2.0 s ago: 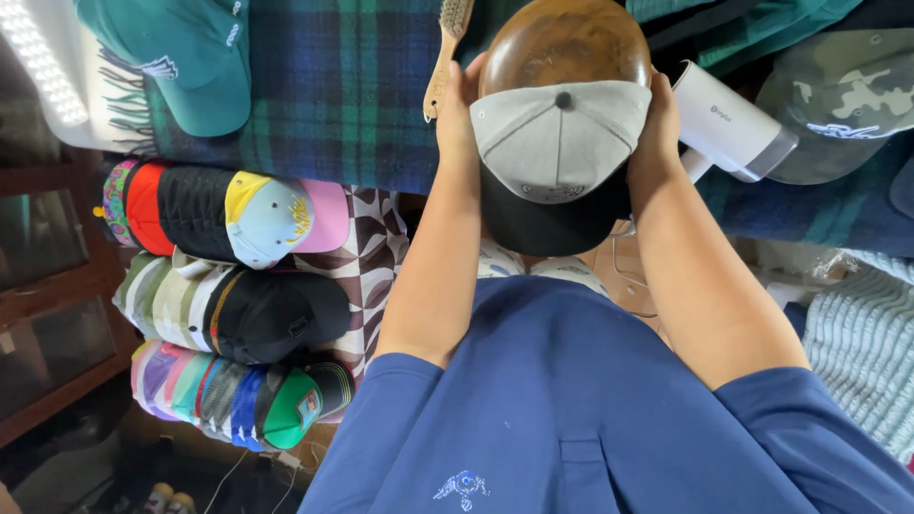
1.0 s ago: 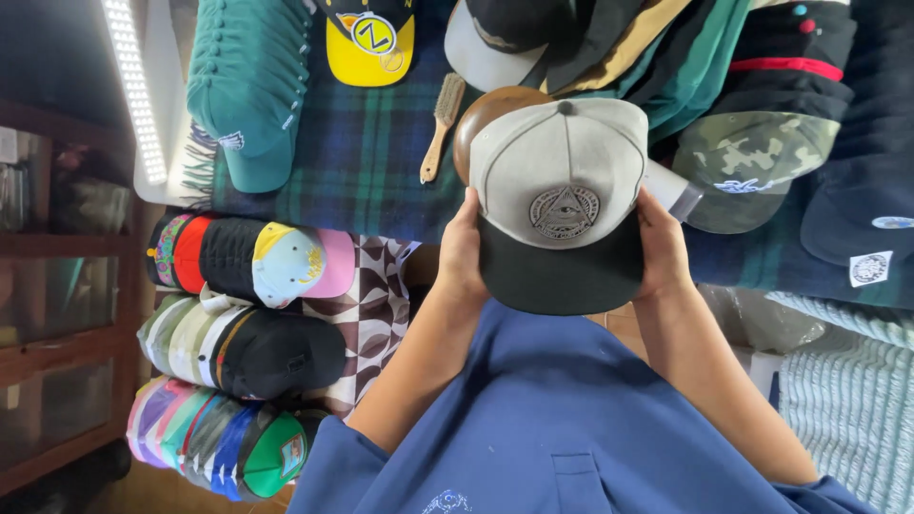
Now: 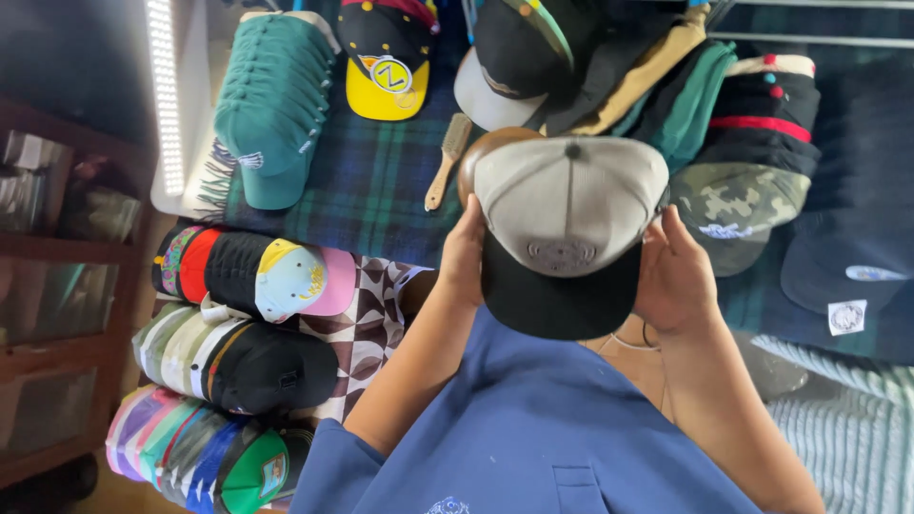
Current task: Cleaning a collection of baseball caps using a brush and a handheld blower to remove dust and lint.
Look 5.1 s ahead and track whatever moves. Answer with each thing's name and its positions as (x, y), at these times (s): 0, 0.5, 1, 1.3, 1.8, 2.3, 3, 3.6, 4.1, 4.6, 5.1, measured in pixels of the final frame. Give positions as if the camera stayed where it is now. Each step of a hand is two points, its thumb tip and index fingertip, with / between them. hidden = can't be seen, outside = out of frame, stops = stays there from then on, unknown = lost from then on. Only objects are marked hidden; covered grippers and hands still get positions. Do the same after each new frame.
grey cap with black brim: (564, 233) (473, 209) (388, 152) (394, 157) (442, 180) (517, 221) (589, 278) (505, 193) (371, 129) (343, 101) (354, 92)
left hand: (470, 195)/(504, 195) (364, 168)/(404, 160) (285, 100)/(328, 102) (304, 76)/(345, 90) (345, 80)/(395, 99) (436, 149)/(477, 173) (511, 206)/(548, 227) (413, 156)/(458, 163) (289, 106)/(320, 107) (298, 106)/(290, 97) (321, 102)/(301, 87)
right hand: (672, 206)/(629, 200) (543, 152)/(510, 161) (447, 96)/(413, 102) (466, 125)/(437, 120) (524, 182)/(503, 169) (660, 188)/(658, 163) (734, 238)/(695, 277) (567, 190)/(541, 194) (400, 127)/(394, 111) (354, 98)/(378, 102) (370, 99)/(387, 74)

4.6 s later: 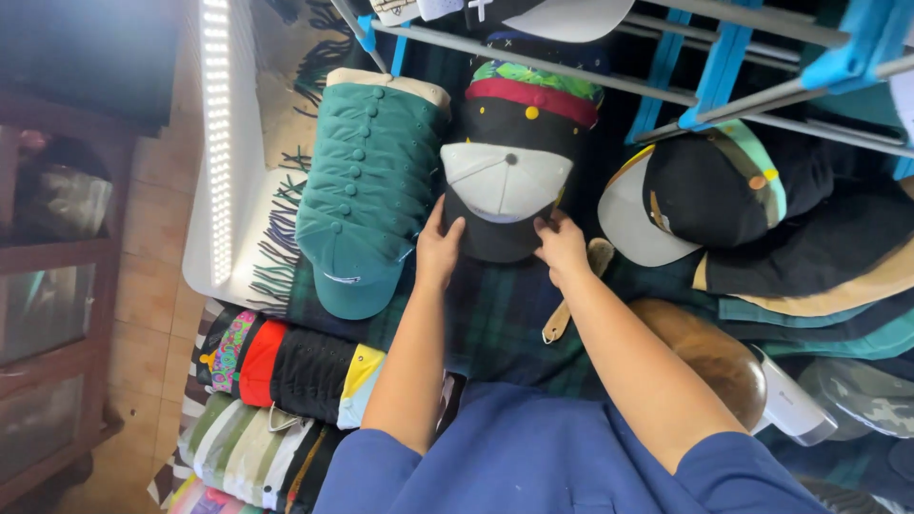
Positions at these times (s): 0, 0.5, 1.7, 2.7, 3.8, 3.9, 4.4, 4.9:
grey cap with black brim: (504, 198) (515, 182) (555, 163) stops
black cap with grey brim and fish logo: (685, 196) (685, 196) (686, 208) (850, 342) (734, 339) (727, 340) (704, 351) (700, 343)
left hand: (463, 220)/(445, 196) (480, 203)/(456, 176) (625, 245)/(589, 210) (798, 493)/(789, 455) (723, 391)/(700, 372) (710, 383)/(689, 374) (671, 375)/(628, 343) (650, 355)/(617, 310)
right hand: (531, 213)/(549, 208) (544, 210)/(572, 180) (729, 226)/(757, 205) outside (884, 379)/(894, 361) (877, 373)/(881, 357) (838, 368)/(836, 349) (807, 350)/(805, 332)

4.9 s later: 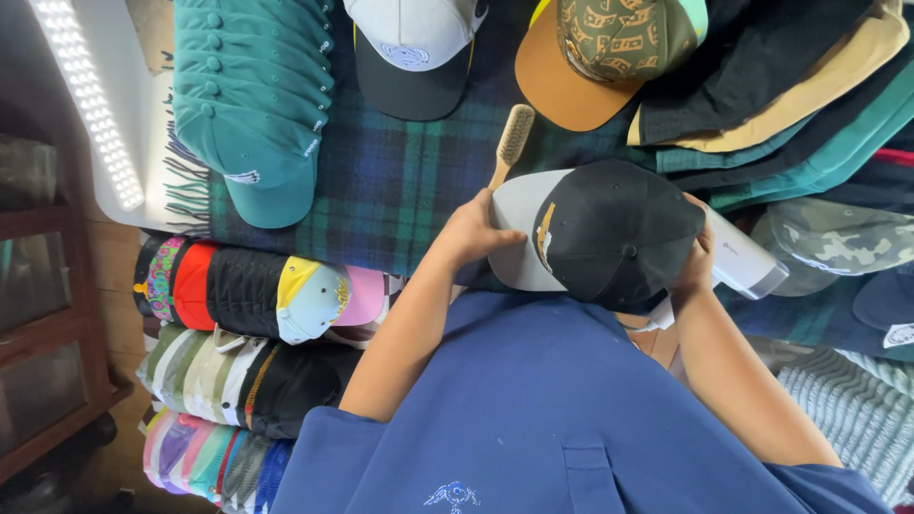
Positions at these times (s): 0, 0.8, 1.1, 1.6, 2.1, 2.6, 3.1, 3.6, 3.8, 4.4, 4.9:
black cap with grey brim and fish logo: (600, 236) (581, 198) (573, 197) (589, 191) (586, 188) (590, 181) (599, 190) (623, 199) (625, 214) (577, 213) (571, 202)
left hand: (524, 238)/(498, 203) (521, 239)/(486, 224) (542, 264)/(503, 259) (593, 267)/(513, 247) (600, 261)/(515, 248) (614, 238)/(519, 227) (614, 251)/(521, 227) (545, 241)/(533, 229) (556, 234)/(560, 237) (511, 226)/(513, 231) (500, 212)/(506, 223)
right hand: (674, 214)/(672, 197) (631, 105)/(595, 111) (576, 90)/(552, 115) (638, 114)/(592, 104) (635, 104)/(591, 103) (634, 96)/(601, 101) (653, 107)/(614, 112) (686, 222)/(665, 219) (682, 240)/(661, 240) (628, 246)/(614, 247) (619, 235)/(605, 235)

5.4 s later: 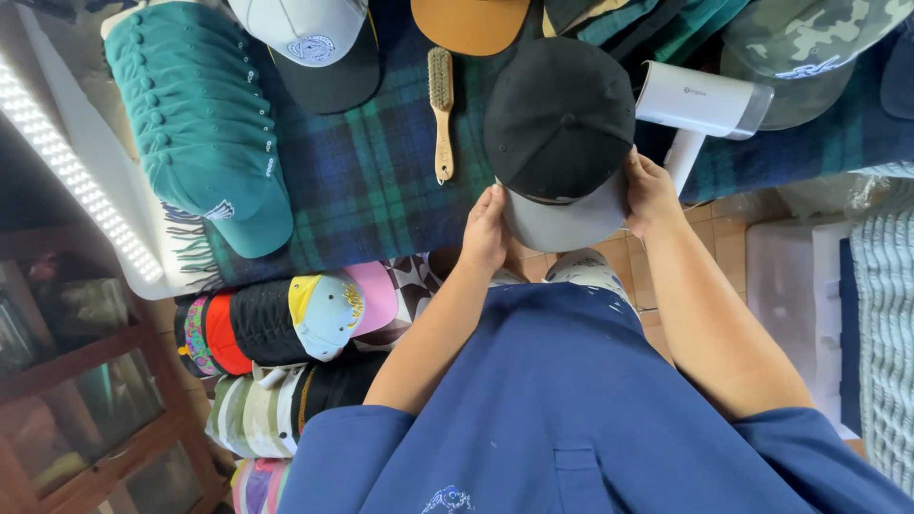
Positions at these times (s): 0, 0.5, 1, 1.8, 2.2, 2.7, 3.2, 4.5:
black cap with grey brim and fish logo: (560, 141) (561, 145) (561, 141) (563, 122) (563, 129) (557, 145) (558, 143) (468, 121)
left hand: (496, 184)/(508, 194) (491, 182)/(506, 192) (491, 186)/(507, 193) (495, 189)/(522, 198) (500, 192)/(529, 201) (490, 178)/(503, 189) (466, 129)/(480, 103) (407, 44)/(408, 4)
right hand: (630, 144)/(615, 154) (629, 148)/(613, 155) (638, 158)/(614, 171) (635, 172)/(602, 187) (634, 170)/(603, 185) (633, 156)/(618, 172) (668, 104)/(664, 73) (508, 25)/outside

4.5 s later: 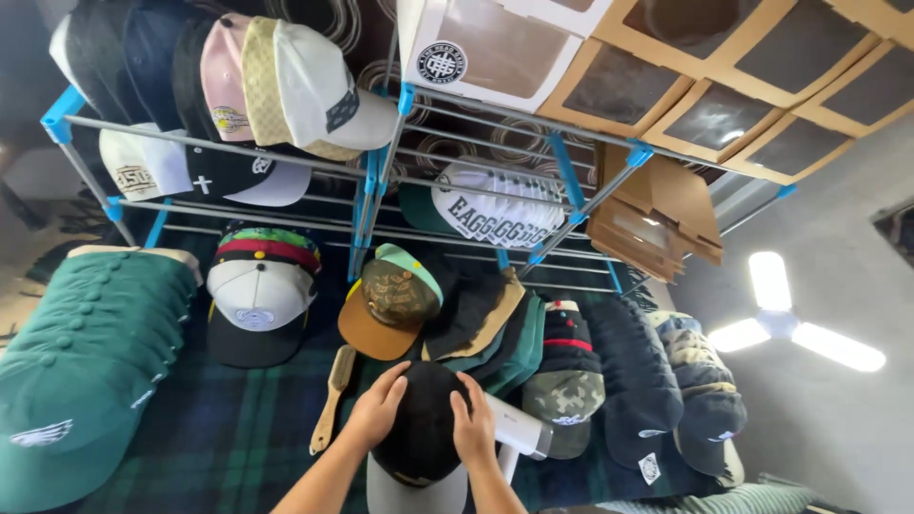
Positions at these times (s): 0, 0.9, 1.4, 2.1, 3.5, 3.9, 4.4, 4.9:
black cap with grey brim and fish logo: (420, 440) (390, 428) (392, 453) outside stops
left hand: (402, 383)/(407, 366) (357, 369)/(371, 360) (341, 401)/(364, 392) outside outside outside outside outside
right hand: (456, 395)/(458, 377) (423, 371)/(413, 354) (448, 389)/(426, 381) outside unknown

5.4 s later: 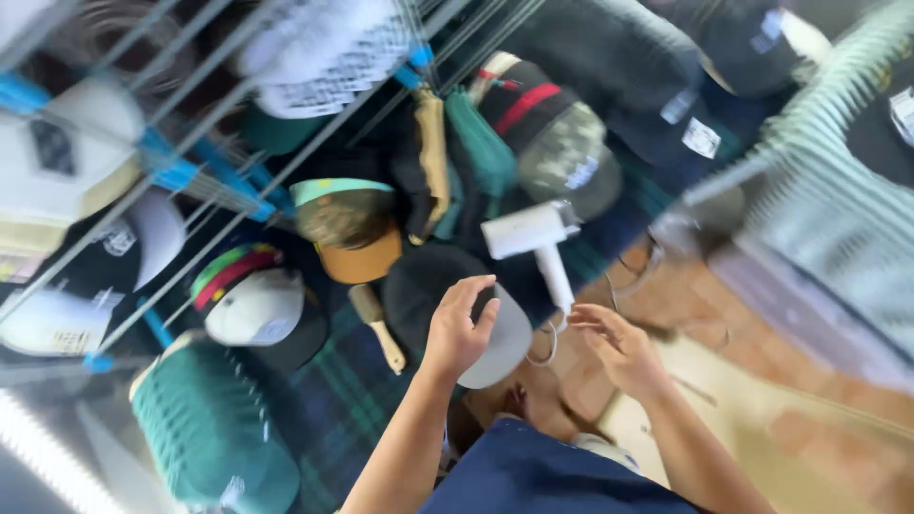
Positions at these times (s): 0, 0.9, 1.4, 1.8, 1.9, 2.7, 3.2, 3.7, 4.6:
black cap with grey brim and fish logo: (454, 311) (412, 290) (399, 277) (381, 282) (386, 279) hidden hidden (551, 246) (551, 246)
left hand: (496, 301)/(495, 278) (345, 247)/(338, 229) (333, 261)/(326, 249) (377, 335)/(345, 328) (396, 338)/(361, 335) (529, 401)/(519, 393) (566, 403)/(564, 409) (531, 379)/(529, 388) (461, 408)/(453, 399)
right hand: (586, 333)/(576, 306) (355, 235)/(346, 230) (322, 253)/(311, 249) (318, 270)/(319, 264) unknown

